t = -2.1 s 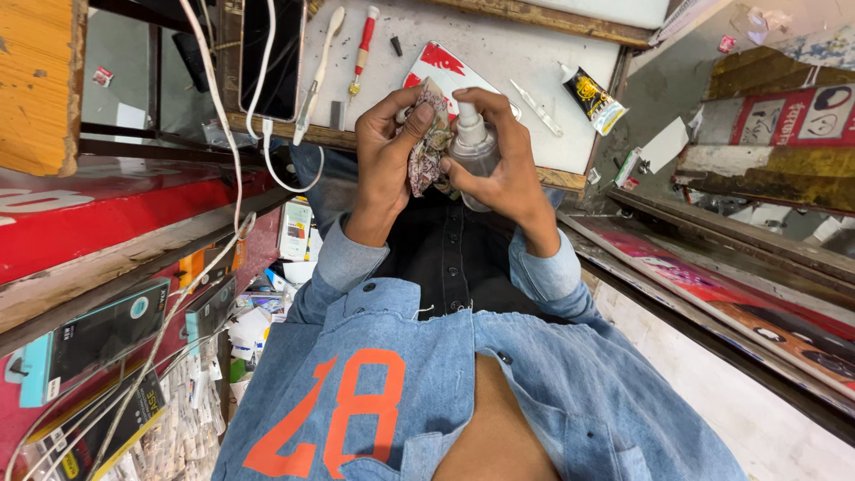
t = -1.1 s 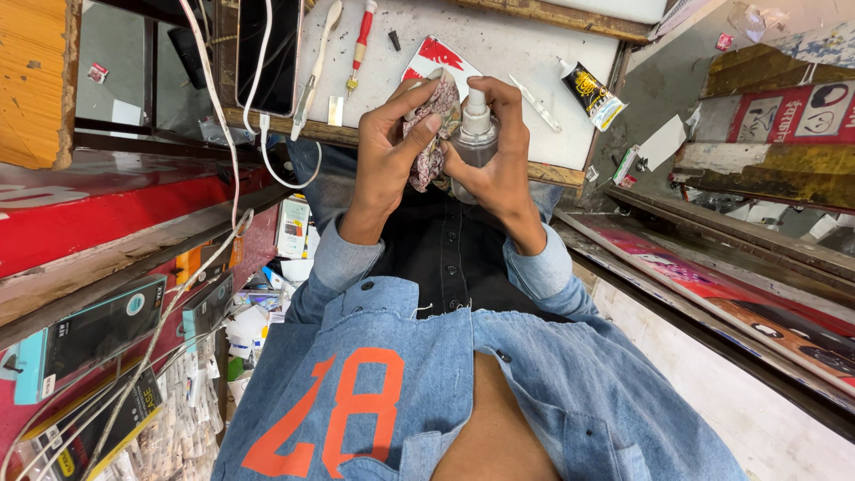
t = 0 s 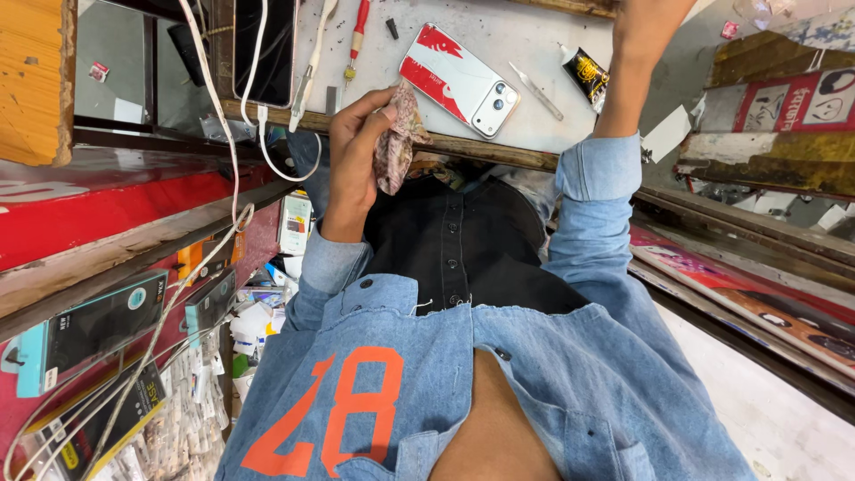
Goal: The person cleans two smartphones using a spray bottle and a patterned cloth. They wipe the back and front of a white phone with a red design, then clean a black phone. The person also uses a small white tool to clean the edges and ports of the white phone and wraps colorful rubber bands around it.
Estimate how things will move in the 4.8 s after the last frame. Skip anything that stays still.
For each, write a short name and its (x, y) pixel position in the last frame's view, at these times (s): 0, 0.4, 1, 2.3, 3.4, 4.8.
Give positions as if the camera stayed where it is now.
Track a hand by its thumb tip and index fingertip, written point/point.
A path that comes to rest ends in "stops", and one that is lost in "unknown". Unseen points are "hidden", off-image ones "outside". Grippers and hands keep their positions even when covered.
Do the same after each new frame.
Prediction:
patterned cloth: (397, 139) (393, 136) (414, 5) (409, 44) (407, 46) (402, 55)
white smartphone with red design and black screen: (458, 80) (458, 80) (456, 44) (461, 38) (477, 44) (451, 52)
left hand: (393, 112)/(401, 89) (400, 109)/(404, 92) (403, 52)/(428, 5) (403, 80)/(414, 32) (406, 89)/(420, 34) (405, 86)/(414, 34)

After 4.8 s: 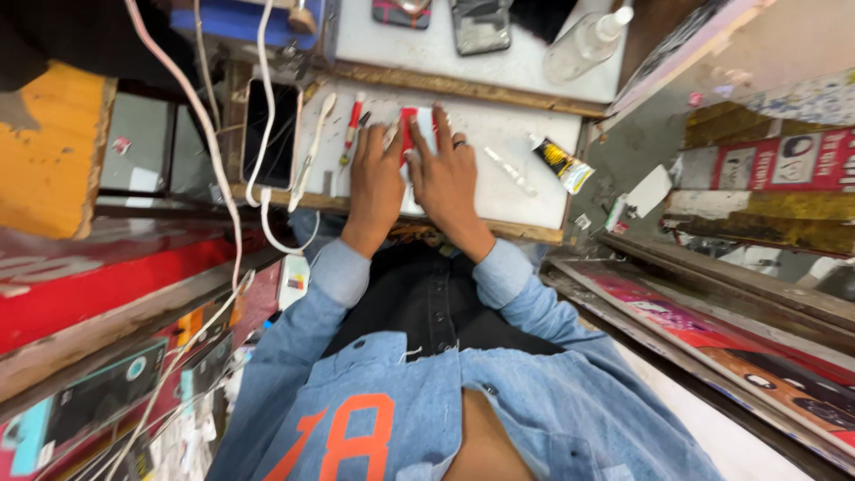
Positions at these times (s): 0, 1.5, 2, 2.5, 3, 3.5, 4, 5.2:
patterned cloth: (390, 135) (391, 146) (386, 132) (383, 135) (377, 183) (384, 164) (360, 212) (403, 193)
white smartphone with red design and black screen: (419, 150) (421, 155) (416, 158) (410, 165) (413, 159) (415, 162) (413, 170) (425, 179)
left hand: (394, 160)/(400, 118) (390, 172)/(402, 134) (389, 163)/(398, 122) (385, 164)/(394, 123) (379, 209)/(391, 174) (383, 191)/(397, 154) (379, 225)/(373, 195) (408, 221)/(410, 191)
right hand: (409, 157)/(412, 118) (413, 159)/(415, 120) (412, 158)/(411, 120) (408, 163)/(406, 124) (418, 157)/(413, 117) (413, 158)/(412, 121) (412, 155)/(446, 121) (433, 212)/(428, 158)

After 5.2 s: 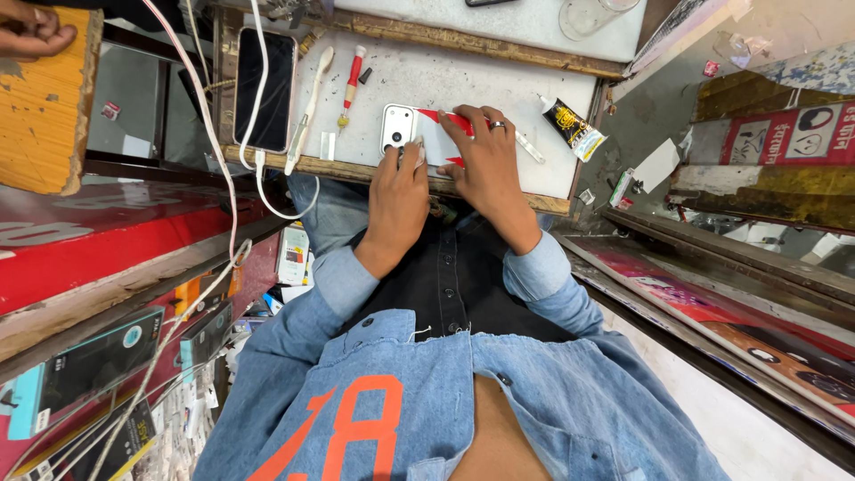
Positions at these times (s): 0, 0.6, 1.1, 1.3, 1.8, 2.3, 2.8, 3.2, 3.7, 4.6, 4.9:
patterned cloth: (412, 152) (391, 160) (395, 105) (405, 149) (375, 129) (397, 119) (389, 133) (414, 103) (419, 137) (392, 78) (367, 125)
white smartphone with red design and black screen: (436, 138) (444, 128) (436, 117) (435, 116) (445, 125) (445, 120) (443, 123) (437, 132) (433, 133) (440, 139) (447, 125)
left hand: (416, 182)/(419, 149) (397, 176)/(400, 141) (413, 118)/(410, 97) (422, 159)/(419, 146) (393, 135)/(393, 119) (400, 156)/(403, 108) (396, 160)/(400, 116) (405, 133)/(418, 102) (419, 154)/(422, 133) (390, 99)/(403, 76) (362, 121)/(361, 103)
right hand: (442, 173)/(440, 113) (452, 123)/(464, 107) (445, 129)/(449, 107) (449, 131)/(453, 110) (464, 125)/(458, 97) (424, 159)/(420, 107) (420, 159)/(417, 109) (419, 161)/(432, 102) (427, 163)/(445, 90) (417, 170)/(417, 113) (414, 122)/(419, 83)

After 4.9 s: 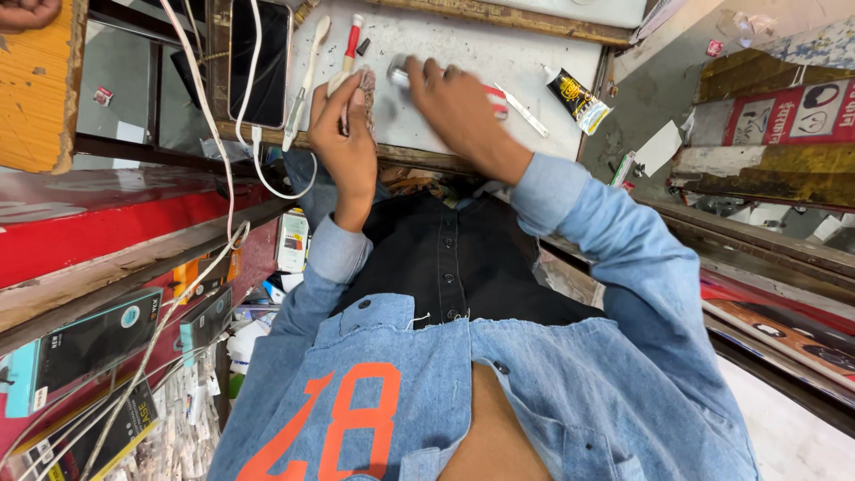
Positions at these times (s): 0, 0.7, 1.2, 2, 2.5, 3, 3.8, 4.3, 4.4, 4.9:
clear spray bottle: outside outside outside (429, 130) (442, 114) (492, 77) outside stops
patterned cloth: (363, 96) (376, 130) (376, 130) (390, 132) (395, 130) (390, 112) (449, 91) (459, 100) (449, 45) (446, 115)
white smartphone with red design and black screen: (448, 91) (442, 91) (430, 77) (430, 77) (430, 77) (430, 77) (442, 96) (441, 87) (451, 103) (444, 77)
left hand: (359, 92)/(357, 73) (375, 108)/(379, 95) (363, 104)/(379, 96) (391, 104)/(398, 91) (393, 103)/(400, 89) (388, 95)/(387, 83) (440, 114)/(453, 88) (447, 119)/(465, 96) (436, 82)/(456, 59) (429, 139)/(456, 124)
right hand: (413, 95)/(418, 53) (468, 103)/(469, 71) outside (412, 143)/(424, 83) (432, 126)/(467, 62) unknown

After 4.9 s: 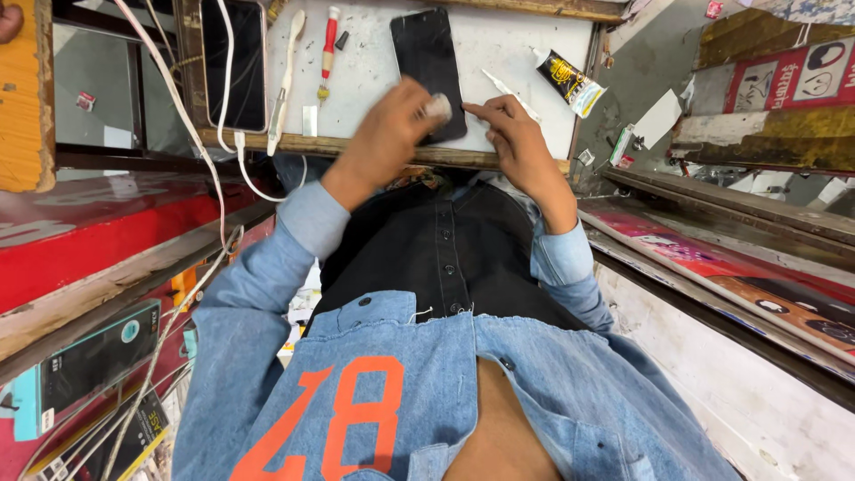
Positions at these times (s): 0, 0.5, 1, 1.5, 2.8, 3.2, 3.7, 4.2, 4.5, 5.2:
patterned cloth: (437, 110) (438, 131) (448, 137) (421, 130) (446, 42) (436, 133) (436, 115) (453, 92) (470, 103) (454, 120)
white smartphone with red design and black screen: (429, 73) (436, 67) (447, 69) (422, 71) (424, 83) (406, 44) stops
left hand: (421, 135)/(447, 118) (429, 159)/(444, 139) (437, 159)/(445, 146) (411, 147)/(425, 129) (434, 75)/(451, 50) (430, 142)/(437, 124) (420, 114)/(416, 101) (376, 98)/(362, 74) (451, 123)/(448, 108) (428, 106)/(417, 83)
right hand: (495, 139)/(474, 96) (455, 95)/(451, 58) (458, 104)/(454, 59) (456, 105)/(456, 54) (461, 123)/(467, 64) (470, 116)/(467, 79) (470, 103)/(474, 96) (536, 56)/(528, 64) (520, 62)/(521, 68) (467, 93)/(475, 97)

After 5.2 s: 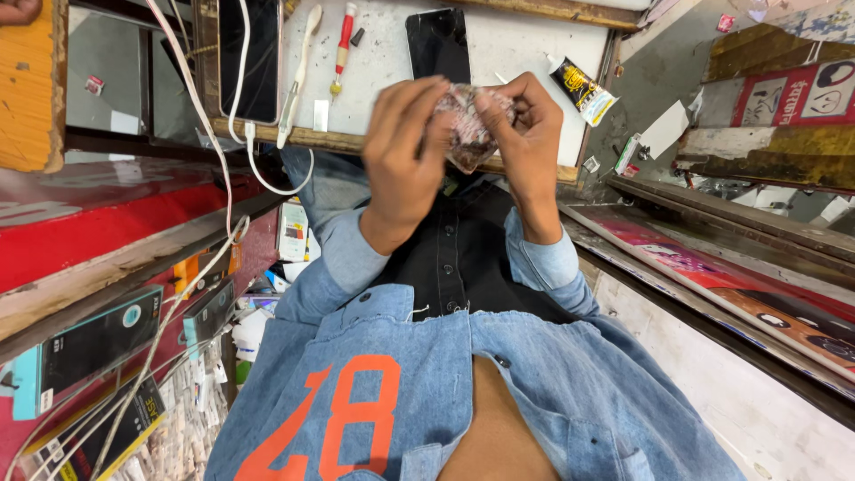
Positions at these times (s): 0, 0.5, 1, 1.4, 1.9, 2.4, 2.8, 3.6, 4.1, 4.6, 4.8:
patterned cloth: (470, 124) (481, 93) (479, 127) (447, 163) (451, 36) (363, 109) (365, 108) (350, 104) (355, 116) (403, 129) (393, 119)
white smartphone with red design and black screen: (438, 53) (438, 53) (438, 53) (438, 53) (459, 73) (457, 91) (464, 91) (455, 89) (451, 93) (434, 72) (434, 72)
left hand: (445, 109)/(436, 85) (469, 114)/(458, 74) (479, 131)/(477, 116) (459, 125)/(452, 115) (444, 47)/(445, 26) (437, 78)/(434, 46) (430, 85)/(441, 55) (417, 81)/(429, 50) (421, 98)/(441, 67) (464, 149)/(487, 128) (462, 120)/(487, 99)
right hand: (484, 97)/(492, 102) (506, 91)/(509, 100) (505, 87)/(494, 99) (460, 114)/(446, 102) (435, 127)/(480, 68) (460, 148)/(501, 96) (460, 149)/(499, 96) (458, 152)/(498, 101) (461, 156)/(499, 100) (473, 164)/(511, 88) (472, 165)/(510, 87)

